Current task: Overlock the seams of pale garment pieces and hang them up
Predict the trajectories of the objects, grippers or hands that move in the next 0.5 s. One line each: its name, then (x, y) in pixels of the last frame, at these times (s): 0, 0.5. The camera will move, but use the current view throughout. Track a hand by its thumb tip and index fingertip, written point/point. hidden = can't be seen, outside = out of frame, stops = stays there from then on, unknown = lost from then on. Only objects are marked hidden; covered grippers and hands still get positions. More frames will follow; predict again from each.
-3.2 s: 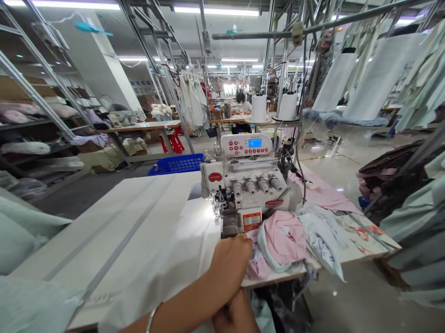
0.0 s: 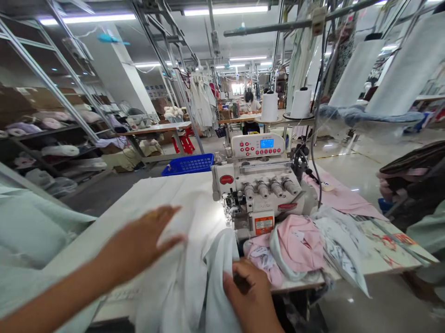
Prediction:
pale mint-white garment piece: (188, 264) (181, 233)
left hand: (184, 238)/(181, 212) (157, 183)/(167, 167)
right hand: (227, 272)/(230, 289) (226, 278)/(238, 299)

